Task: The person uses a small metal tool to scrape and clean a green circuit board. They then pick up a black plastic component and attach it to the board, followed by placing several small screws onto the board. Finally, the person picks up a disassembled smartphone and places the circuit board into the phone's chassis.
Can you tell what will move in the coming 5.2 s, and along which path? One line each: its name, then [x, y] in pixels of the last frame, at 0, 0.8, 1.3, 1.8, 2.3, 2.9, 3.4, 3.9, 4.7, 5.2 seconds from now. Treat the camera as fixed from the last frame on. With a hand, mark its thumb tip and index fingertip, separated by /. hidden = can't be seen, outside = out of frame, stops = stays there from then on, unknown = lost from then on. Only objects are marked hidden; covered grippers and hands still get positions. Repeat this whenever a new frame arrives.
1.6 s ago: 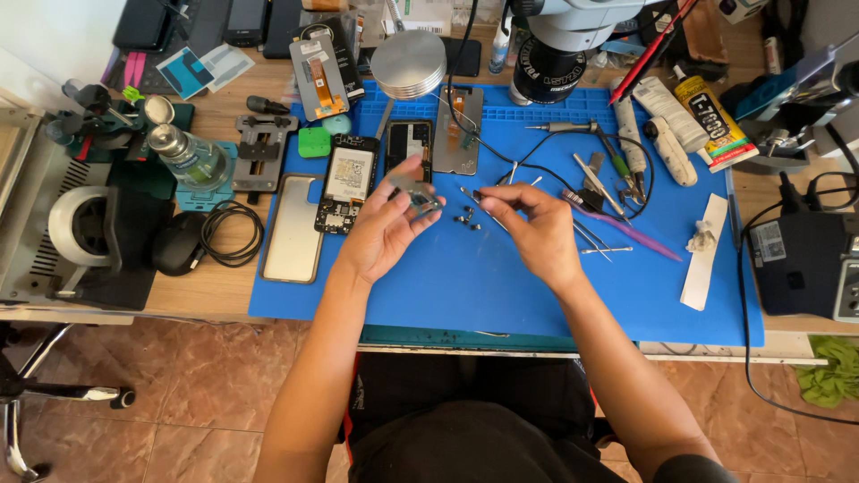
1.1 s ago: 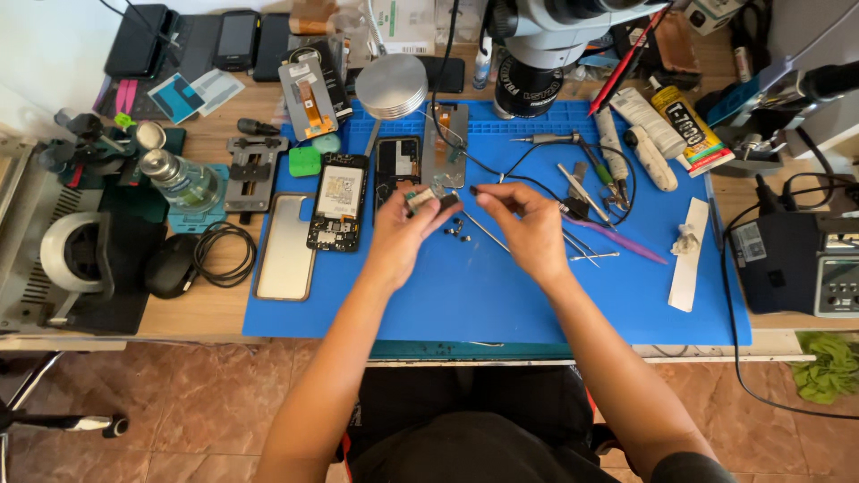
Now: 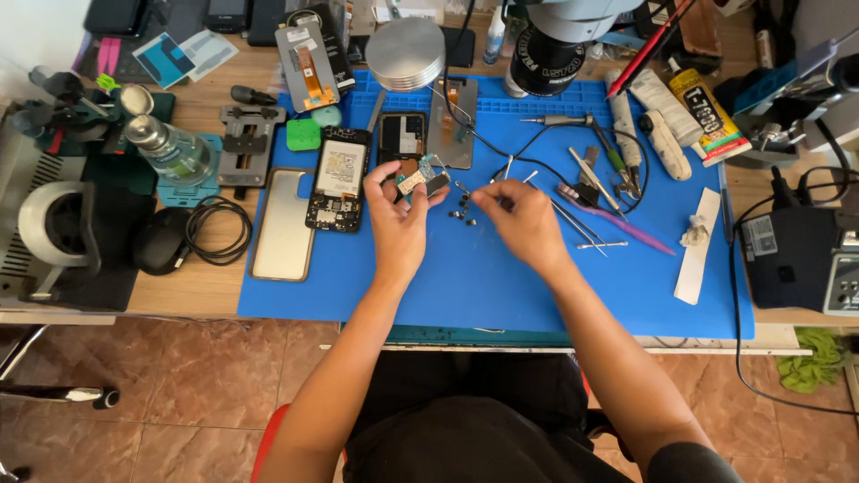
green circuit board: [421, 178] [445, 184] [446, 177] [444, 180] [446, 179] [448, 161] [456, 163] [457, 168] stops
small black camera module: [468, 196] [462, 191] [467, 195] [463, 191] [465, 190] [479, 166] [482, 171] [476, 176] stops
left hand: [418, 190]/[397, 163] [454, 195]/[452, 183] [464, 204]/[462, 190] [457, 201]/[457, 188] [460, 203]/[463, 189] [459, 162]/[456, 152] [464, 171]/[465, 161] [465, 180]/[466, 167] stops
right hand: [475, 195]/[476, 196] [464, 201]/[464, 185] [477, 196]/[469, 190] [465, 203]/[465, 187] [470, 200]/[469, 187] [494, 174]/[489, 166] [491, 178]/[485, 174] [491, 179]/[484, 174] [490, 181]/[481, 178] [488, 179]/[477, 179]

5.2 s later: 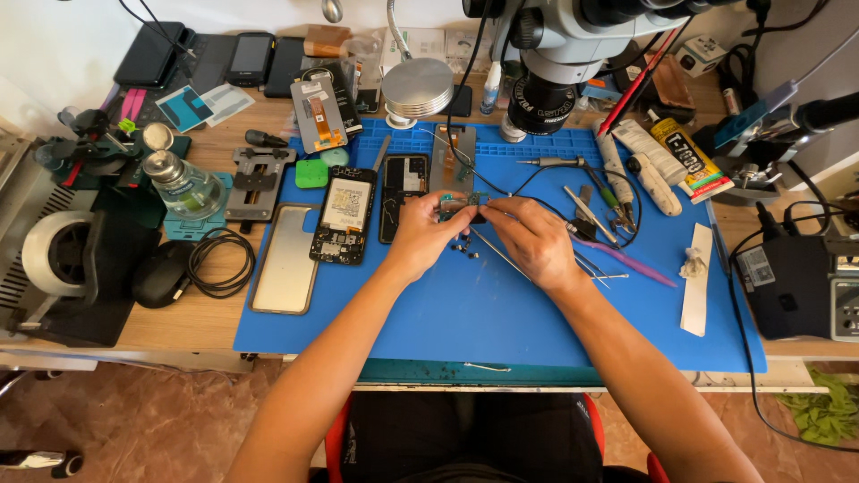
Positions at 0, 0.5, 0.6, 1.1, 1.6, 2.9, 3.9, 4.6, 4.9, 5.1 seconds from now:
green circuit board: [459, 205] [459, 205] [460, 206] [465, 206] [465, 206] [463, 207] [411, 172] [411, 171] [419, 176] [427, 182]
square black and silver camera module: [466, 241] [466, 241] [466, 241] [466, 241] [466, 241] [466, 241] [466, 241] [466, 241] [461, 237] [461, 220]
left hand: [474, 212]/[470, 202] [474, 209]/[469, 197] [475, 212]/[469, 200] [475, 211]/[470, 198] [479, 213]/[475, 209] [479, 214]/[472, 200] [425, 175]/[420, 171] [425, 174]/[417, 165] [430, 178]/[421, 164] [437, 187]/[424, 159]
right hand: [492, 210]/[482, 209] [485, 218]/[491, 201] [489, 215]/[494, 203] [490, 214]/[500, 201] [490, 214]/[494, 207] [493, 212]/[493, 203] [508, 201]/[508, 195] [463, 230]/[466, 226] [466, 235]/[464, 230] [465, 222]/[465, 216]

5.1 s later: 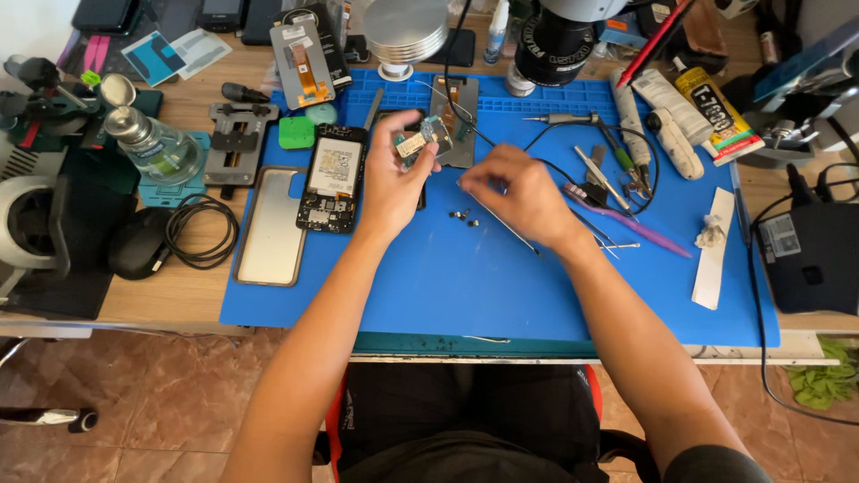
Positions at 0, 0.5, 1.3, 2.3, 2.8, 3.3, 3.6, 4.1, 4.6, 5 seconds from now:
green circuit board: [421, 141] [450, 168] [445, 161] [450, 168] stops
square black and silver camera module: [460, 184] [466, 162] [467, 163] stops
left hand: [433, 146]/[418, 114] [475, 178]/[469, 160] [462, 167]/[466, 153] [461, 173]/[461, 153] [463, 169]/[460, 157] [459, 159]/[457, 155] [459, 159]/[457, 152] [461, 160]/[457, 157] stops
right hand: [464, 186]/[465, 180] [472, 163]/[468, 156] [476, 164]/[476, 156] [485, 163]/[476, 155] [480, 167]/[473, 161] [475, 166]/[477, 147] [472, 172]/[473, 152] [474, 172]/[474, 156] [477, 166]/[481, 147] [476, 170]/[472, 157]

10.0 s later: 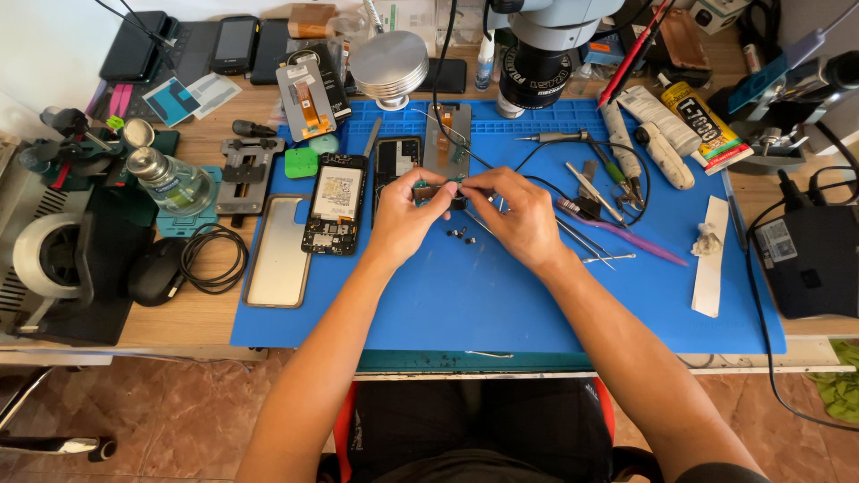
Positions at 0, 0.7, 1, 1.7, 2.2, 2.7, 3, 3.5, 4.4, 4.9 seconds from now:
green circuit board: [440, 193] [439, 192] [437, 179] [449, 176] [472, 173] [471, 177] [443, 162] [422, 156] stops
square black and silver camera module: hidden [457, 191] [455, 175] [459, 161] [472, 155] [463, 170] [428, 153] [406, 146] stops
left hand: [453, 187]/[450, 182] [450, 186]/[450, 184] [447, 174]/[447, 172] [455, 183]/[455, 158] [465, 192]/[442, 156] [470, 194]/[467, 177] [442, 174]/[438, 163] [420, 163]/[416, 160] stops
right hand: [467, 189]/[463, 183] [463, 192]/[463, 179] [471, 181]/[471, 169] [470, 188]/[463, 185] [493, 163]/[489, 163] [485, 166]/[482, 160] [499, 159]/[493, 150] [479, 205]/[479, 203] [468, 234]/[466, 226] [470, 247]/[468, 238]

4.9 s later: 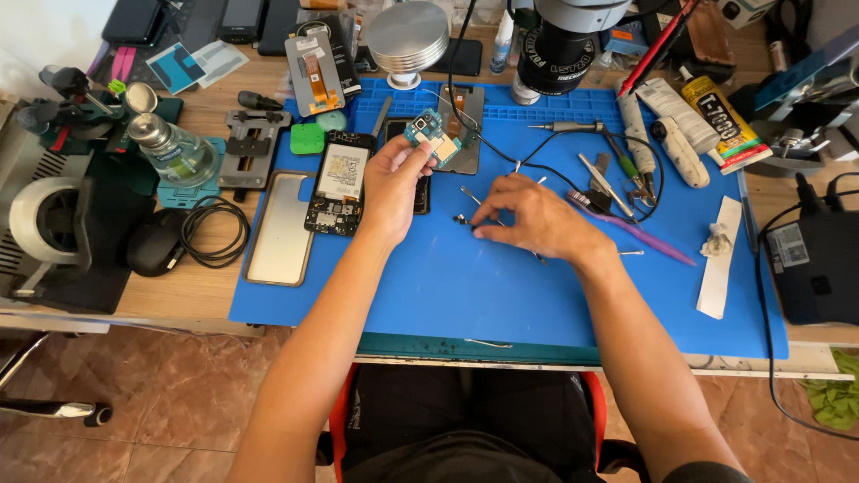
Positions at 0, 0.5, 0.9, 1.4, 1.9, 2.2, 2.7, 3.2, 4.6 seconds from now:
green circuit board: [432, 137] [435, 140] [436, 140] [431, 139] [434, 139] [443, 150] [471, 174] [470, 175] [458, 171]
tiny camera module with silver connector: [475, 232] [477, 233] [478, 234] [476, 237] [474, 223] [481, 197] [488, 171] [485, 172] [475, 178]
left hand: [429, 149]/[430, 140] [432, 152]/[432, 143] [435, 154]/[434, 138] [434, 147]/[425, 133] [434, 147]/[426, 134] [439, 155]/[436, 138] [469, 176]/[471, 159] stops
right hand: [478, 235]/[475, 225] [486, 234]/[482, 228] [480, 232]/[474, 230] [477, 234]/[477, 230] [478, 223]/[479, 217] [483, 196]/[484, 190] [497, 172]/[495, 164] [494, 172]/[494, 164] [483, 175]/[483, 167]

